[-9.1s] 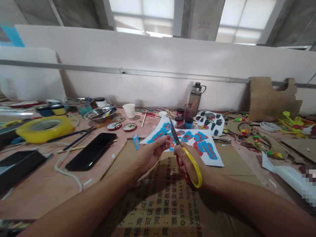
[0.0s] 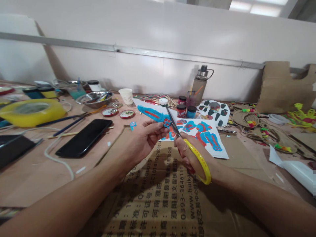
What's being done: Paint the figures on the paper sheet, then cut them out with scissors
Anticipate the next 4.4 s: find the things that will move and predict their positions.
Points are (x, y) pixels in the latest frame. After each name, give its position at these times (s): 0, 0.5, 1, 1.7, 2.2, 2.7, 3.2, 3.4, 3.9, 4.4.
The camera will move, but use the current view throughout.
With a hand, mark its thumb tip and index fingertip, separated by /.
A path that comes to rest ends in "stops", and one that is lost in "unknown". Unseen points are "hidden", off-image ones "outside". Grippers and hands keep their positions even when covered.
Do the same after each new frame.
paper piece with one long blue and red figure: (154, 114) (153, 114) (154, 112) (154, 110) stops
left hand: (167, 125)/(161, 126) (167, 125)/(162, 126) (165, 123)/(159, 123) (165, 122)/(154, 125) stops

